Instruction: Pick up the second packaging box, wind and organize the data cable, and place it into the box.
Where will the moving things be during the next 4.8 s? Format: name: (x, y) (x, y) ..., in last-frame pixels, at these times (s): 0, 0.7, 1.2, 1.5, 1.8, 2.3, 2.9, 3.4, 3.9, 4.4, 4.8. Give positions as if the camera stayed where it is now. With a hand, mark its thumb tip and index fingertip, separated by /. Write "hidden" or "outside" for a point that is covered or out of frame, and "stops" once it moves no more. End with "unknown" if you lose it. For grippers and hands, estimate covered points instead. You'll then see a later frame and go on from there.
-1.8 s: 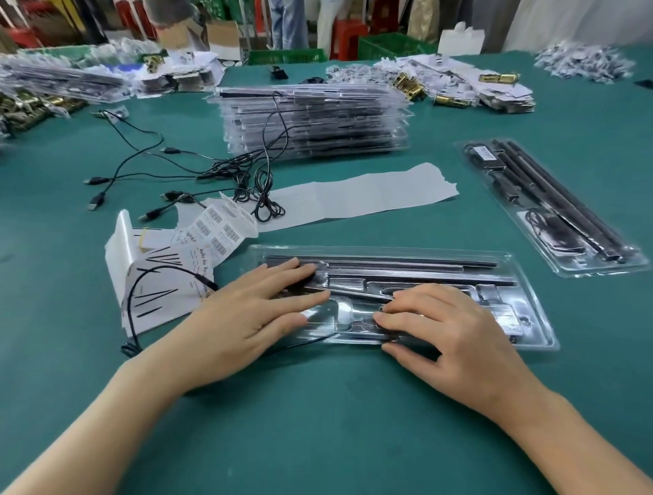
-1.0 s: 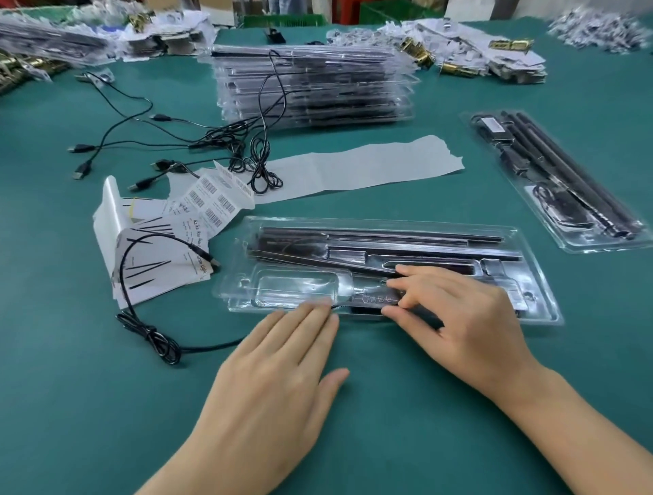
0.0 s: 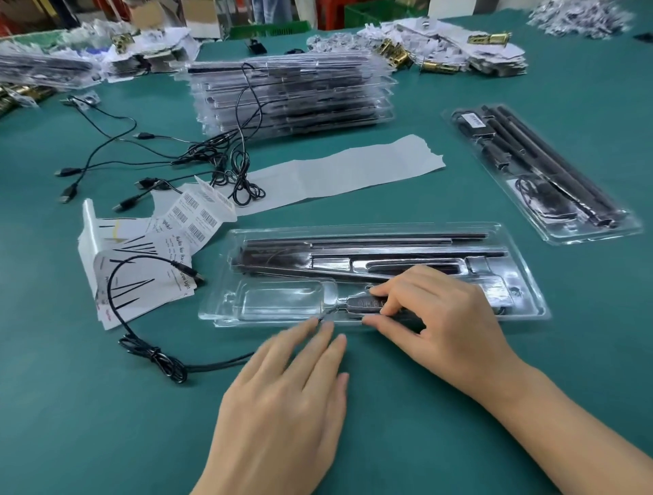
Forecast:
left hand: (337, 370)/(332, 338) (348, 374)/(359, 355) (320, 326)/(335, 313) (350, 322)/(352, 299) (351, 302)/(344, 309) (348, 296)/(338, 307) (347, 293)/(337, 304) (347, 295)/(337, 305) (352, 320)/(359, 310) (351, 318)/(350, 322) (347, 331)/(347, 320)
right hand: (371, 308)/(394, 312) (371, 313)/(391, 314) (381, 320)/(374, 304) (382, 321)/(382, 300) (388, 321)/(403, 318) (378, 366)/(377, 321) (375, 370)/(374, 319) (374, 367)/(375, 329) (393, 337)/(384, 305) (391, 321)/(383, 315) (379, 323)/(372, 302)

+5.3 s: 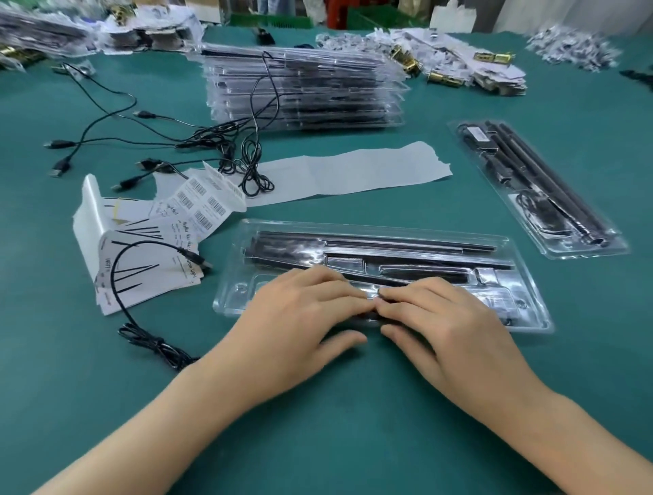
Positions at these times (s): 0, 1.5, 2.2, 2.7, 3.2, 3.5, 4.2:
left hand: (363, 335)/(372, 305) (363, 317)/(384, 308) (367, 316)/(384, 309) (363, 324)/(390, 305) (338, 324)/(349, 305) (343, 326)/(351, 320) (346, 325)/(351, 320)
right hand: (388, 327)/(382, 308) (374, 299)/(362, 229) (375, 300)/(363, 229) (375, 291)/(350, 219) (389, 328)/(383, 312) (389, 332)/(384, 317) (390, 325)/(385, 310)

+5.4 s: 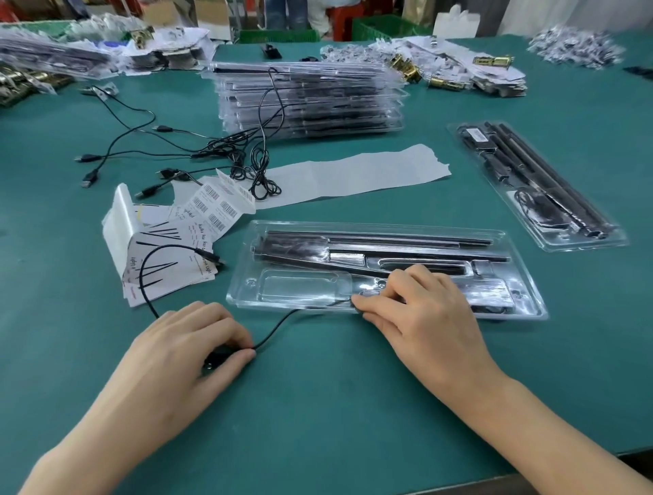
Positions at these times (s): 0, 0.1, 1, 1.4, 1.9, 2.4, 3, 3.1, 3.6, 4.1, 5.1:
clear plastic blister box with black rods: (384, 267) (384, 267) (382, 246) (373, 247) (388, 252) stops
black USB data cable: (214, 357) (216, 357) (325, 261) (305, 238) (309, 235) (319, 247) (333, 247) (336, 243) (340, 241) (326, 256) (328, 255)
left hand: (250, 350)/(247, 356) (247, 352)/(242, 358) (346, 260)/(371, 218) (302, 239)/(310, 216) (315, 221)/(313, 206) (325, 237)/(311, 231) (313, 243)/(317, 236) (310, 289)/(304, 265) (276, 253)/(269, 273) (325, 238)/(340, 227) (332, 245)/(317, 249)
right hand: (372, 309)/(363, 298) (371, 309)/(362, 298) (365, 279)/(374, 289) (350, 281)/(345, 266) (329, 243)/(327, 248) (325, 243)/(322, 264) (322, 244)/(316, 257) (325, 241)/(331, 264) (328, 239)/(339, 264) (321, 249)/(337, 273) (322, 255)/(319, 274)

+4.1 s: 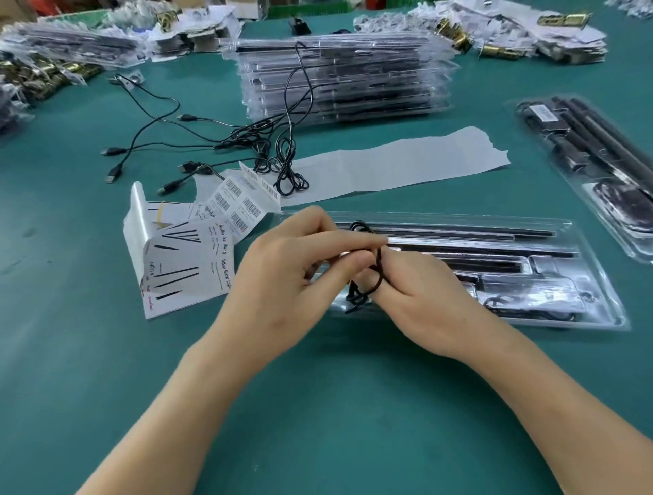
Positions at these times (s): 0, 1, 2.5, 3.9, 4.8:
black USB data cable: (360, 267) (365, 266) (357, 268) (305, 320) (304, 333)
left hand: (361, 251)/(380, 236) (370, 260)/(351, 263) (350, 260)/(339, 259) (282, 320)/(276, 323) (290, 324)/(304, 327)
right hand: (355, 263)/(374, 290) (356, 268)/(353, 290) (353, 281)/(358, 291) (322, 334)/(300, 353) (312, 313)/(303, 343)

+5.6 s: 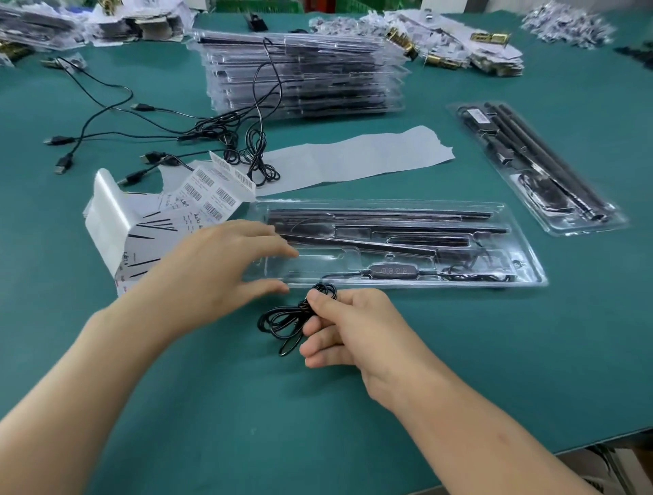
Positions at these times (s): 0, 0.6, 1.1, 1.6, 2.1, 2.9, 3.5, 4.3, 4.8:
clear plastic blister box with black rods: (386, 243) (383, 236) (382, 235) (378, 235) (382, 234) (385, 233) (382, 235) (391, 229) (397, 233)
black USB data cable: (294, 317) (311, 303) (307, 298) (312, 303) (311, 301) (314, 298) (316, 302) (315, 303) (322, 293)
left hand: (294, 286)/(299, 258) (308, 274)/(290, 274) (311, 264)/(294, 265) (312, 264)/(295, 265) (309, 261)/(296, 263) (314, 267)/(303, 267) (310, 325)/(289, 293) (328, 350)/(302, 295) (295, 305)/(310, 304)
right hand: (306, 294)/(306, 319) (329, 286)/(323, 316) (326, 279)/(320, 297) (326, 284)/(325, 306) (329, 281)/(325, 305) (332, 277)/(355, 284) (338, 281)/(355, 289) (353, 283)/(348, 268) (356, 274)/(365, 275)

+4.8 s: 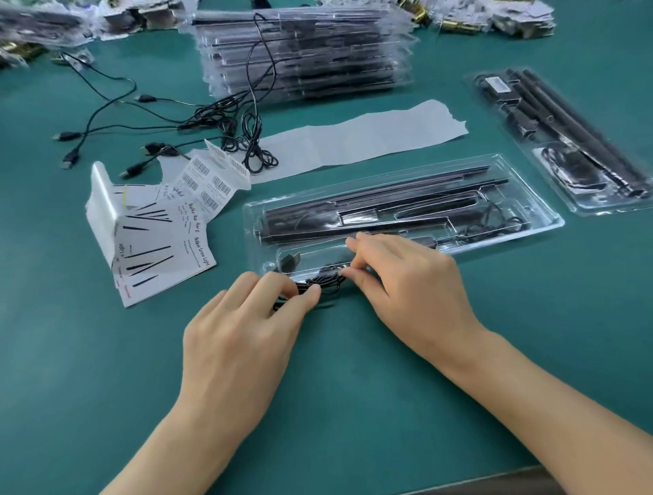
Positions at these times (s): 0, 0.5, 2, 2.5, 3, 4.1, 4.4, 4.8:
clear plastic blister box with black rods: (396, 217) (400, 216) (405, 216) stops
black USB data cable: (314, 283) (313, 274) (315, 259) (313, 259) (323, 254) (318, 256) stops
left hand: (286, 295)/(301, 294) (260, 320)/(295, 288) (298, 333)/(305, 281) (307, 332)/(294, 282) (348, 314)/(330, 261) (334, 307)/(339, 276) (311, 315)/(324, 280) (311, 323)/(304, 282)

